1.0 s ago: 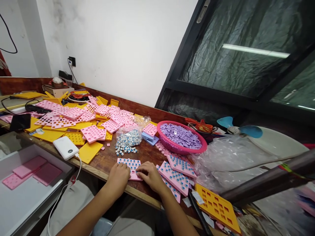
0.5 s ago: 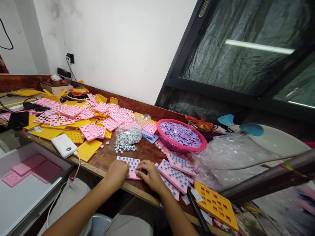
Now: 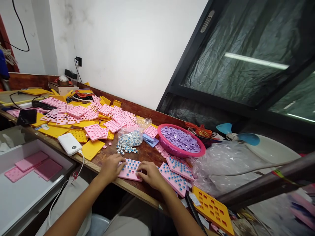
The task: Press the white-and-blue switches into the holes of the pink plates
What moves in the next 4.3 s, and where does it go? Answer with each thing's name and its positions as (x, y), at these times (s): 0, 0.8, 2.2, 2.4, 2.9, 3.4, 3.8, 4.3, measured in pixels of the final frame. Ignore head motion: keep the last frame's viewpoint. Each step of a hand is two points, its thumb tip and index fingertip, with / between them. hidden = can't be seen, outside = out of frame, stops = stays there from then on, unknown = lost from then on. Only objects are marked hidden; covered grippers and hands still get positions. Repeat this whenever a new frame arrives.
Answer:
pink plate filled with switches: (129, 169) (129, 169) (130, 168) (129, 167) (129, 168) (132, 167) (160, 162) (181, 166)
left hand: (125, 162)/(126, 162) (118, 153)/(121, 151) (134, 171)/(136, 172) (133, 171)/(135, 173) (134, 176)/(135, 176) (128, 178)/(129, 157) (160, 171)/(156, 151) (175, 162)/(173, 153)
right hand: (137, 170)/(137, 170) (140, 152)/(138, 148) (139, 182)/(136, 177) (137, 187)/(134, 177) (139, 185)/(136, 175) (146, 183)/(154, 170) (179, 176)/(182, 170) (186, 178)/(192, 172)

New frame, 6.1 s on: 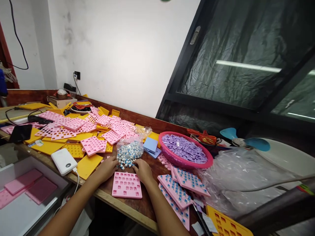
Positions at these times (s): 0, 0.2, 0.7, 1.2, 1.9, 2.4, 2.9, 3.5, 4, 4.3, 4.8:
left hand: (118, 166)/(121, 166) (117, 166)/(120, 166) (119, 171)/(122, 173) (117, 170)/(122, 170) (121, 173)/(119, 173) (118, 171)/(121, 173) (118, 169)/(120, 169) (118, 166)/(119, 167) (121, 177)/(125, 176) stops
right hand: (135, 166)/(133, 165) (135, 166)/(133, 165) (127, 175)/(122, 169) (126, 174)/(120, 171) (122, 174)/(120, 173) (122, 174)/(120, 174) (123, 167)/(123, 166) (130, 167)/(126, 166) (130, 175)/(124, 172) (130, 175)/(126, 173) (126, 174)/(125, 172)

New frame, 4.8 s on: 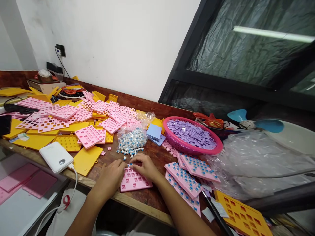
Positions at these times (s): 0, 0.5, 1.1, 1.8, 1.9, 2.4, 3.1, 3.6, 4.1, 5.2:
left hand: (123, 170)/(127, 171) (121, 171)/(124, 173) (121, 172)/(124, 175) (122, 158)/(128, 158) (123, 158)/(127, 159) (129, 165)/(129, 166) (128, 166)/(128, 168) (128, 166)/(129, 167) (128, 166)/(127, 169) (123, 156)/(127, 153)
right hand: (130, 166)/(129, 165) (130, 168)/(129, 166) (134, 160)/(132, 159) (134, 158)/(131, 157) (134, 159)/(128, 157) (139, 157)/(133, 155) (139, 157)/(141, 158) (142, 157)/(142, 160) (136, 161)/(135, 163) (138, 157)/(136, 150)

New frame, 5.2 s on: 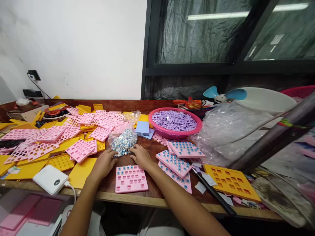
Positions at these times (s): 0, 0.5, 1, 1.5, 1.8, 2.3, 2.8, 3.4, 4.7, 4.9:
pink plate with square holes: (131, 178) (131, 178) (132, 179) (133, 180) (133, 179) (133, 179) (132, 178) (123, 176) stops
left hand: (117, 159)/(120, 155) (119, 157)/(122, 156) (124, 165)/(129, 162) (127, 172)/(131, 171) (127, 170)/(129, 172) (124, 171)/(128, 174) (123, 172)/(128, 176) (112, 160)/(116, 157) (109, 164)/(118, 157) (109, 161)/(114, 161)
right hand: (132, 157)/(129, 151) (131, 156)/(130, 154) (140, 165)/(134, 165) (137, 168)/(134, 167) (135, 169)/(135, 168) (134, 169)/(134, 167) (133, 152)/(133, 151) (133, 162)/(133, 159) (138, 153)/(134, 148) (138, 154)/(135, 152)

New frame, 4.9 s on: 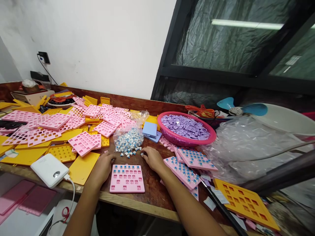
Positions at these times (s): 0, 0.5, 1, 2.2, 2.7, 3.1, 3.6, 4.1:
left hand: (113, 159)/(117, 159) (120, 175)/(122, 174) (116, 173)/(115, 176) (117, 173)/(116, 176) (119, 174)/(118, 175) (121, 157)/(123, 156) (125, 160)/(130, 161) (124, 174)/(127, 173)
right hand: (143, 155)/(140, 153) (133, 169)/(128, 169) (129, 173)/(125, 170) (127, 171)/(125, 171) (128, 169)/(128, 169) (130, 167)/(130, 167) (138, 156)/(133, 154) (141, 158)/(140, 157)

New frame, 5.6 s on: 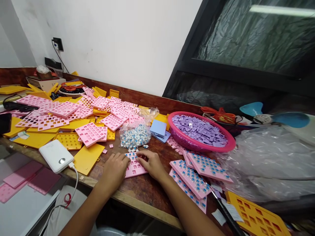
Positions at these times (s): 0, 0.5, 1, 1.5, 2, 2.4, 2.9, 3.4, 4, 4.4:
pink plate with square holes: (133, 165) (133, 164) (133, 165) (136, 176) (136, 176) (139, 176) (137, 175) stops
left hand: (127, 163)/(130, 164) (128, 162)/(128, 164) (130, 163)/(129, 166) (130, 158)/(133, 160) (130, 152)/(130, 152) (138, 168)/(140, 171) (137, 173)/(139, 176) (135, 172)/(138, 174) (132, 171)/(136, 175) (134, 170)/(136, 171)
right hand: (138, 158)/(135, 156) (137, 158)/(135, 158) (137, 159)/(136, 158) (142, 153)/(140, 150) (141, 156)/(138, 154) (150, 170)/(146, 170) (146, 170)/(144, 170) (145, 169)/(141, 168) (146, 169)/(141, 170) (146, 165)/(143, 164)

